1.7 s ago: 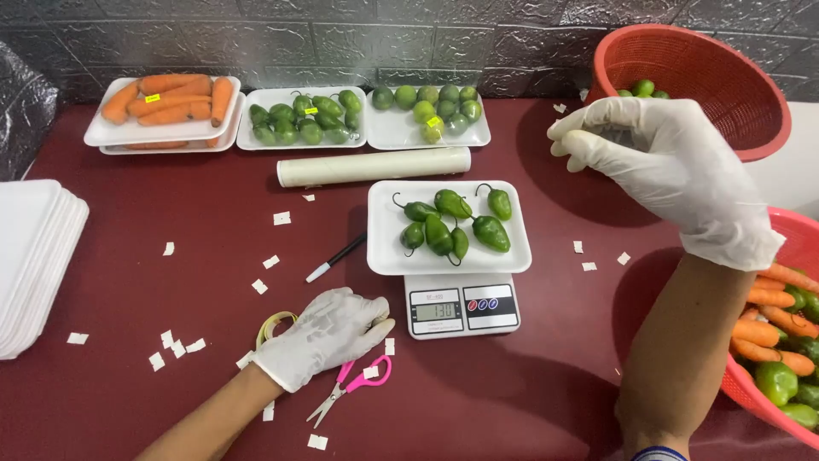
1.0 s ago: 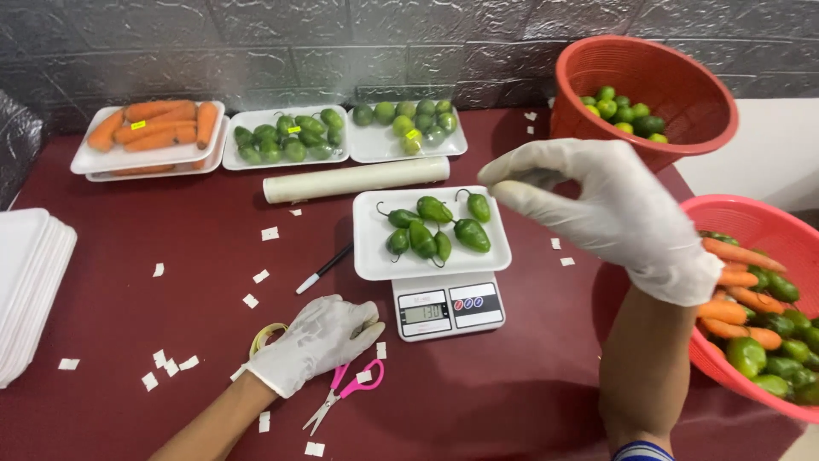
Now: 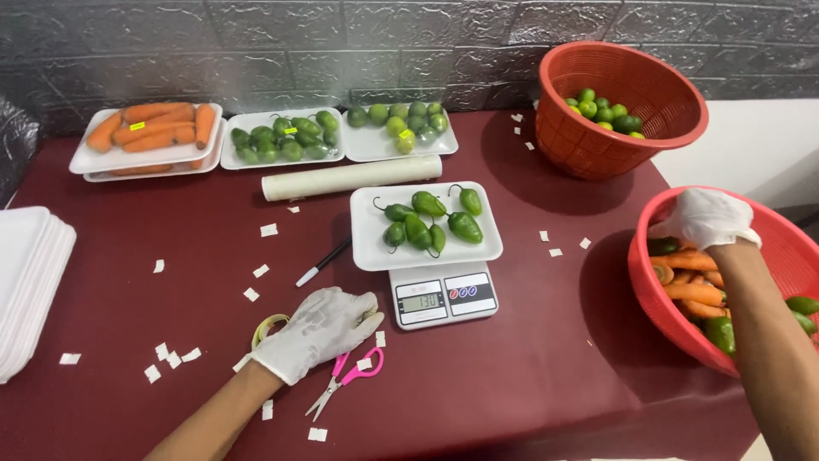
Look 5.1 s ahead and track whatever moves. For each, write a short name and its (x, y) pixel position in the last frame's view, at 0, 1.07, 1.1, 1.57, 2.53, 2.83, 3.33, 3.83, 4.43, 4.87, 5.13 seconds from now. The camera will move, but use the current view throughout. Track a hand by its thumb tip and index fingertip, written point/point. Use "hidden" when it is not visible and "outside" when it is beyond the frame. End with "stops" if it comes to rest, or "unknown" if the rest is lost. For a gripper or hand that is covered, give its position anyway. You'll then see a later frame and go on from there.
small round green pepper: hidden (378, 209) (376, 211) (372, 237) stops
oval green pepper: hidden hidden hidden hidden hidden hidden hidden hidden (426, 168) (375, 187) (379, 188)
right hand: (648, 231)/(668, 238) (362, 230)/(377, 202) (360, 233)/(374, 204) (361, 218)/(370, 214) (645, 212)/(657, 229) unknown

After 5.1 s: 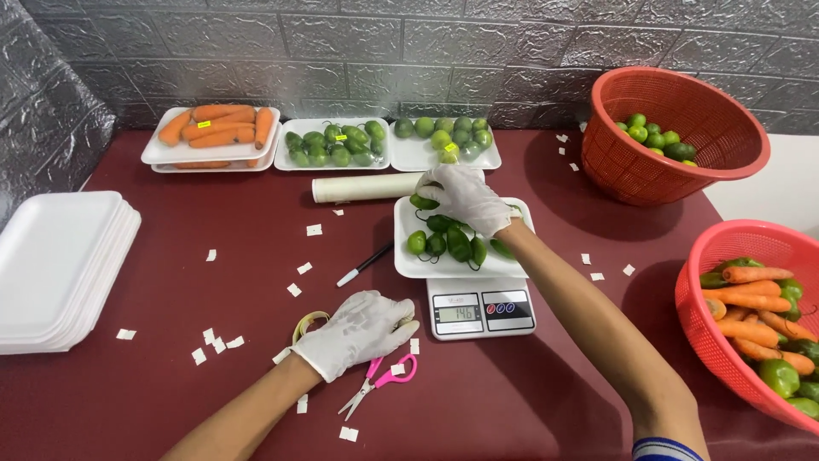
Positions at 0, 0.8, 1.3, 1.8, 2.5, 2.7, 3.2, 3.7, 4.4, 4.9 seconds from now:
plump green pepper: hidden hidden hidden hidden hidden hidden (795, 302) outside (538, 244) (502, 254)
right hand: (418, 195)/(417, 191) (420, 198)/(420, 189) (450, 192)/(451, 181) (497, 223)/(500, 216) (690, 245)/(683, 238) (804, 276)/(806, 291) (783, 270)/(805, 307) (812, 261)/outside (532, 263)/(534, 226) (496, 272)/(497, 243)

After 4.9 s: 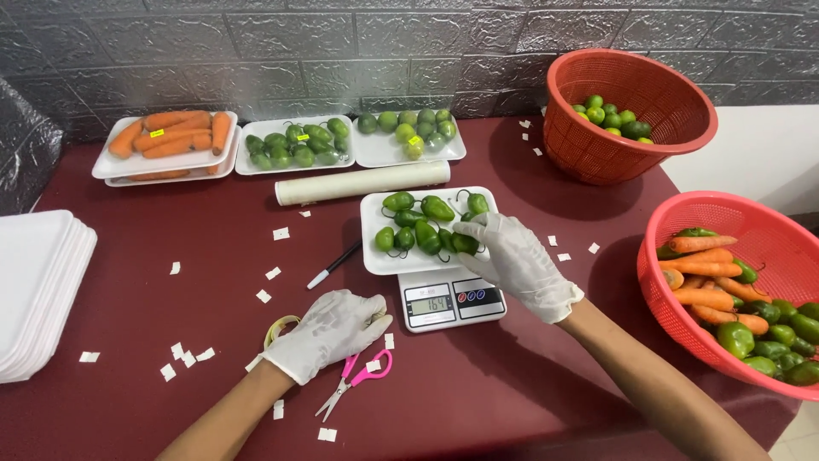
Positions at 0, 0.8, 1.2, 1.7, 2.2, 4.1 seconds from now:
right hand: (460, 261)/(459, 232) (469, 211)/(463, 189) (465, 211)/(457, 187) (500, 198)/(494, 172) (504, 209)/(498, 180) (638, 207)/(630, 183)

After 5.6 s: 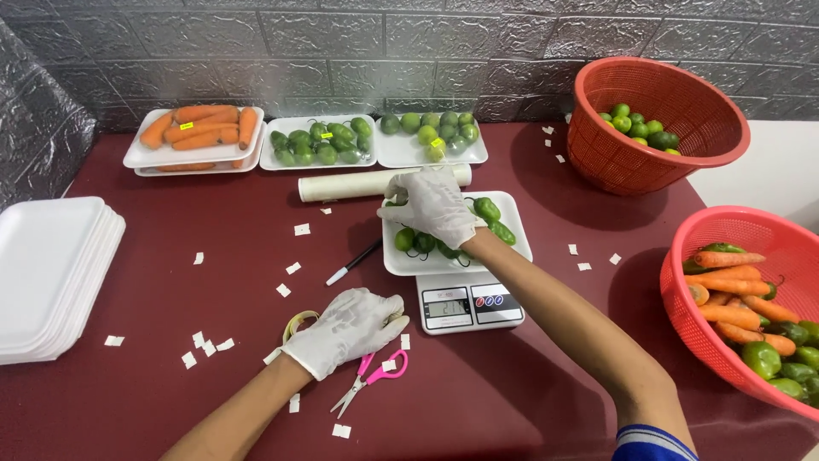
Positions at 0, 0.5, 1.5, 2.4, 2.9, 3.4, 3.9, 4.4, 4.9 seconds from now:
white foam tray of green peppers: (456, 234) (456, 234) (456, 234) (458, 232) (439, 245) (423, 248) (405, 231) (406, 232) (417, 238)
white digital kitchen scale: (467, 284) (467, 284) (467, 284) (467, 284) (467, 284) (467, 284) (464, 272) (466, 274) (447, 288)
small dark green pepper: (395, 205) (397, 211) (362, 227) stops
left hand: (402, 325)/(382, 325) (402, 326)/(383, 325) (402, 323)/(386, 322) (379, 258)/(372, 232) (370, 238)/(400, 240) (351, 250)/(368, 246) (324, 230)/(345, 228) (325, 232)/(348, 230) (339, 233)/(364, 234)
right hand: (386, 216)/(388, 199) (386, 212)/(385, 201) (439, 185)/(429, 176) (524, 213)/(517, 199) (501, 232)/(503, 208) (506, 267)/(518, 233) (483, 330)/(478, 294) (480, 333)/(473, 292) (478, 346)/(473, 292)

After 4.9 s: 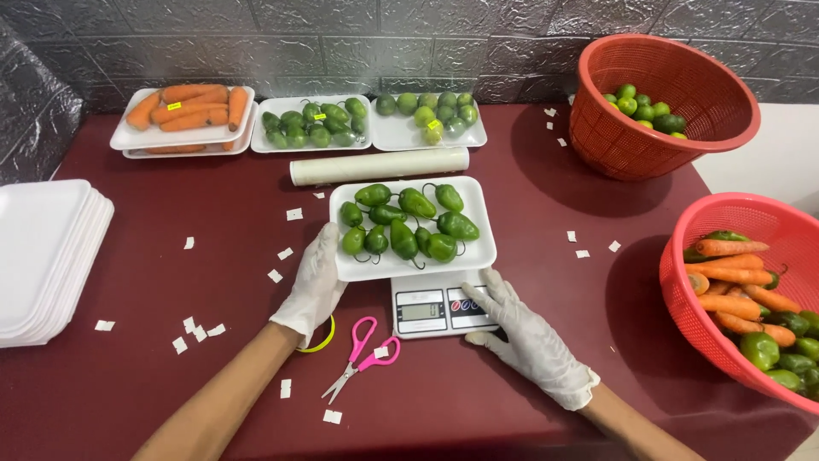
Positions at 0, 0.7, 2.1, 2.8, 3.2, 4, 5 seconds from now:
dark green pepper: hidden hidden hidden hidden hidden (584, 230) (484, 216)
left hand: (330, 222)/(357, 223) (334, 223)/(363, 216) (345, 233)/(365, 226) (360, 270)/(361, 249) (365, 269)/(364, 245) (365, 274)/(344, 236) (350, 235)/(371, 231)
right hand: (472, 338)/(468, 283) (466, 334)/(474, 295) (480, 326)/(479, 296) (790, 288)/(792, 267) (768, 279)/(758, 268) (540, 224)/(546, 185) (470, 213)/(470, 195)

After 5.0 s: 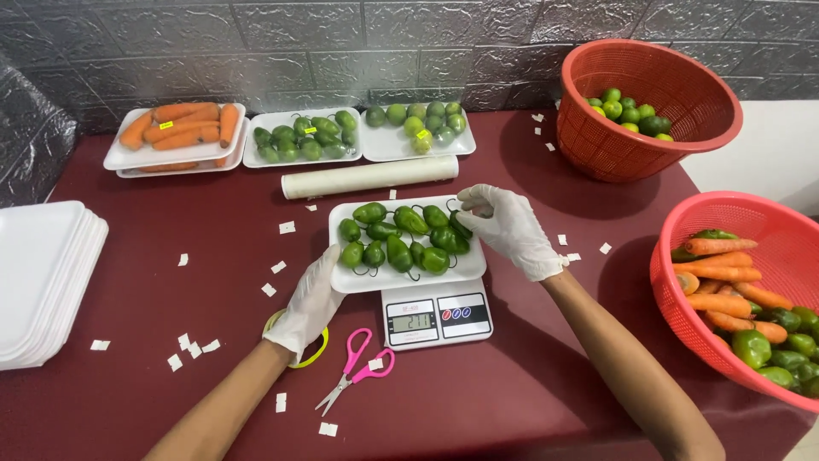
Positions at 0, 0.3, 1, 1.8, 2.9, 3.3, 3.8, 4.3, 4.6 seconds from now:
white foam tray of green peppers: (407, 243) (406, 243) (405, 243) (386, 231) (374, 221) (396, 233) (422, 261) stops
white digital kitchen scale: (434, 292) (434, 292) (434, 292) (430, 284) (516, 254) (529, 174) (521, 140) stops
left hand: (341, 245)/(361, 240) (339, 245)/(361, 239) (334, 243)/(358, 242) (319, 237)/(340, 232) (304, 224)/(330, 226) (318, 237)/(341, 240) (359, 258)/(373, 254) (371, 271)/(341, 238) (398, 304)/(376, 234)
right hand: (459, 219)/(459, 202) (459, 215)/(459, 202) (488, 253)/(488, 238) (451, 338)/(445, 318) (534, 313)/(520, 283) (542, 211)/(532, 202) (498, 204)/(495, 182) (444, 273)/(438, 222) (445, 293)/(441, 224)

